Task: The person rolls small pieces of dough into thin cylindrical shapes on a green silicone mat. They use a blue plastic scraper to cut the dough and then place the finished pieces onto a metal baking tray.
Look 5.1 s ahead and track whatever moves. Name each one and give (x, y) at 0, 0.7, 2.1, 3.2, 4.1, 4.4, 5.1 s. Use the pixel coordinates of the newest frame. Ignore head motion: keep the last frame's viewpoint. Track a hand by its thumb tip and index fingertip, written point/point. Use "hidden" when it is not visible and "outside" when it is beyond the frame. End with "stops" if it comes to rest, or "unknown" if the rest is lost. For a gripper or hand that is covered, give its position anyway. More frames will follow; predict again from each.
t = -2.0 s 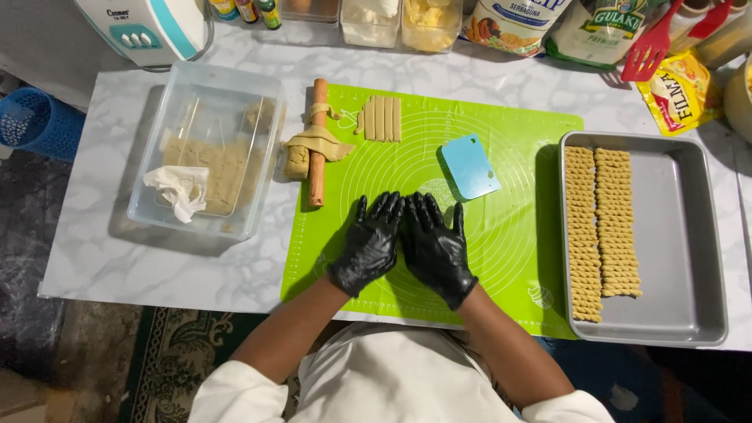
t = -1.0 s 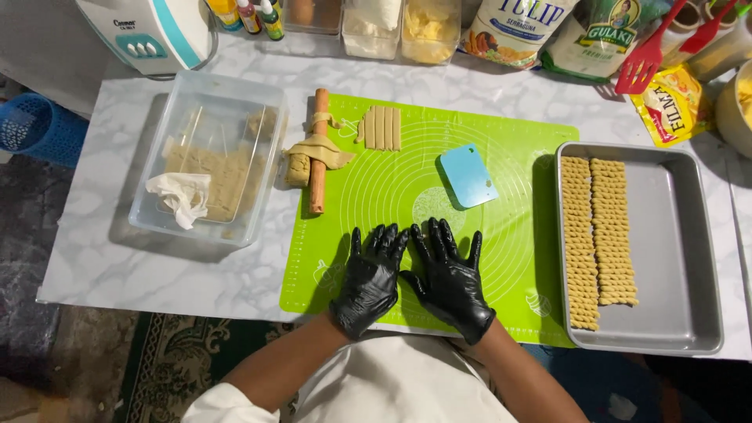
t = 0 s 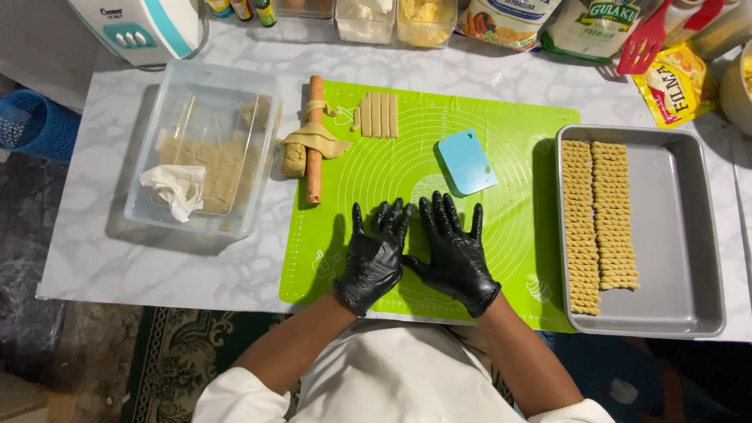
left hand: (409, 239)/(413, 205) (422, 247)/(419, 208) (374, 241)/(389, 202) (381, 245)/(379, 212) (381, 230)/(385, 219) (406, 216)/(400, 191) (417, 220)/(421, 206)
right hand: (400, 261)/(421, 202) (408, 267)/(430, 205) (425, 266)/(446, 213) (435, 236)/(439, 191) (433, 194)/(431, 190) (408, 217)/(403, 204) (426, 199)/(424, 193)

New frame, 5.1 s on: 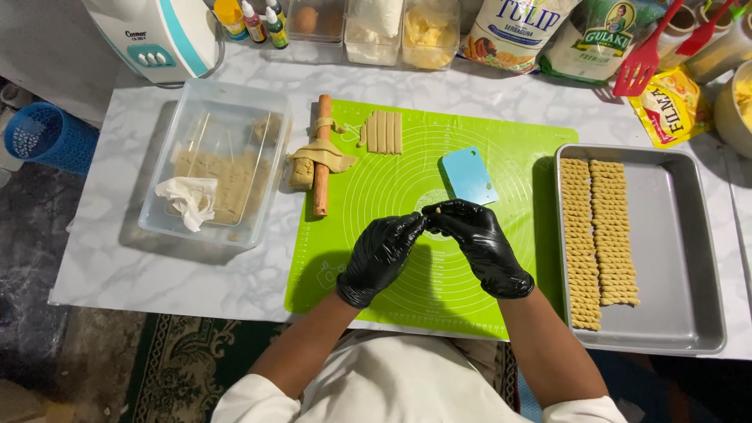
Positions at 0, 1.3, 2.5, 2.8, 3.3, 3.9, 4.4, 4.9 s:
blue plastic scraper: (470, 176) (470, 176) (470, 176) (470, 176) (470, 176) (470, 176) (470, 176) (453, 193)
thin dough piece: hidden (423, 233) (413, 229) (403, 225) (401, 228) (401, 226) (407, 226) (414, 224)
left hand: (420, 232)/(424, 219) (425, 241)/(425, 224) (403, 230)/(403, 217) (396, 229)/(397, 219) (391, 233)/(394, 225) (390, 233)/(395, 225) (391, 232)/(394, 226) (401, 239)/(408, 226)
right hand: (429, 213)/(426, 206) (436, 232)/(435, 223) (430, 235)/(424, 221) (417, 229)/(413, 222) (427, 225)/(416, 228) (427, 227)/(413, 221) (449, 195)/(458, 176) (450, 213)/(470, 173)

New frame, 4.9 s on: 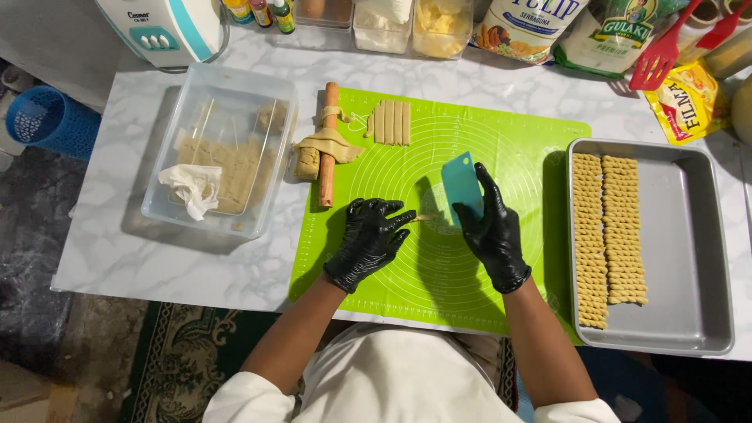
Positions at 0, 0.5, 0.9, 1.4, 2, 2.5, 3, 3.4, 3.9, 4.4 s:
blue plastic scraper: (462, 187) (442, 201) (441, 199) (441, 199) (439, 200) (437, 201) (462, 175) (475, 180) stops
left hand: (407, 232)/(414, 220) (418, 229)/(421, 222) (405, 221)/(405, 212) (400, 226)/(402, 218) (401, 224)/(400, 219) (401, 225)/(398, 218) (398, 224)/(400, 218) (397, 224)/(398, 219) (402, 224)/(398, 222) (418, 233)/(413, 234)
right hand: (458, 207)/(479, 167) (440, 226)/(455, 195) (440, 220)/(453, 196) (438, 220)/(449, 201) (438, 220)/(446, 205) (437, 223)/(444, 210) (459, 193)/(476, 160) (430, 219)/(426, 212) (420, 221)/(414, 214) (441, 228)/(439, 227)

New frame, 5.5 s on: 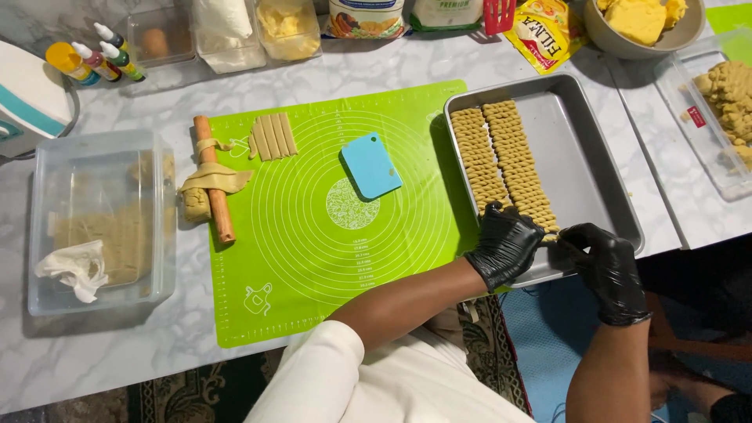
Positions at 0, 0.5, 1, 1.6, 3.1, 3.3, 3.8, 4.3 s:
dough strip: (289, 134) (289, 134) (289, 134) (283, 126) (316, 204) (316, 204) (320, 204) hidden
left hand: (526, 241)/(526, 249) (528, 238)/(526, 245) (391, 209)/(386, 220) (268, 175)/(275, 144) (272, 183)/(288, 165) (304, 207)/(310, 193) (311, 204)/(308, 205) (308, 235)/(326, 202)
right hand: (560, 244)/(557, 243) (561, 247)/(558, 233) (519, 214)/(512, 211) (288, 159)/(288, 138) (347, 193)/(340, 181) (334, 207)/(326, 192) (336, 201)/(325, 198) (350, 221)/(329, 200)

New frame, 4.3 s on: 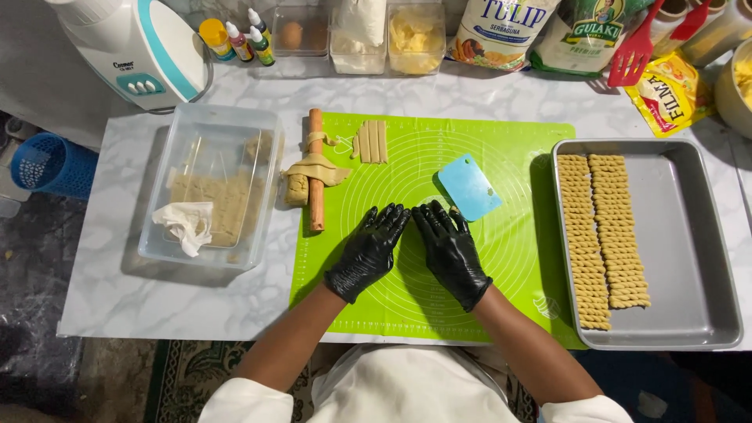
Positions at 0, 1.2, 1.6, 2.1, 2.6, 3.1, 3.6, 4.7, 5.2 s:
left hand: (386, 241)/(411, 214) (390, 248)/(405, 210) (371, 269)/(401, 244) (391, 265)/(405, 230) (397, 256)/(409, 219) (395, 251)/(405, 209) (396, 242)/(414, 210) (400, 241)/(415, 212) (402, 226)/(413, 202)
right hand: (430, 238)/(416, 213) (409, 262)/(412, 227) (406, 279)/(406, 240) (412, 276)/(408, 233) (407, 260)/(407, 225) (403, 254)/(409, 215) (403, 246)/(404, 212) (408, 268)/(418, 227) (403, 256)/(409, 214)

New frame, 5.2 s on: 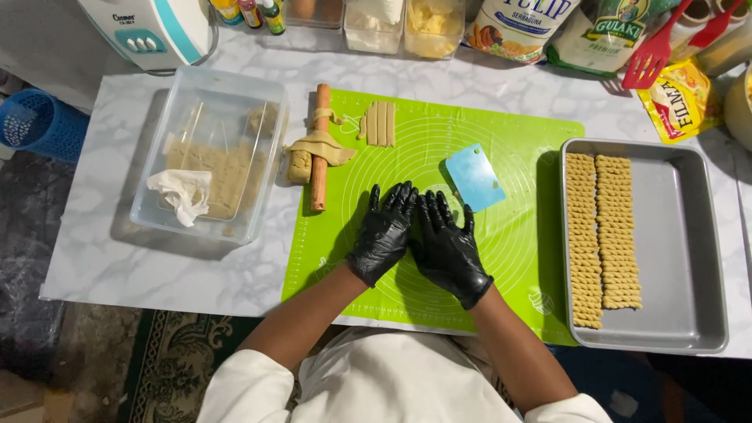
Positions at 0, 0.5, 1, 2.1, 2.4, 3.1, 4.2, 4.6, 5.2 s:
left hand: (407, 212)/(420, 188) (398, 227)/(415, 197) (409, 223)/(413, 202) (421, 233)/(426, 200) (416, 234)/(425, 201) (362, 233)/(401, 202) (387, 242)/(418, 215) (379, 247)/(402, 225) (385, 241)/(415, 214)
right hand: (406, 243)/(415, 201) (404, 247)/(419, 203) (401, 259)/(412, 213) (414, 248)/(426, 201) (415, 256)/(426, 205) (404, 257)/(417, 212) (408, 263)/(429, 214) (414, 277)/(433, 226) (411, 261)/(433, 215)

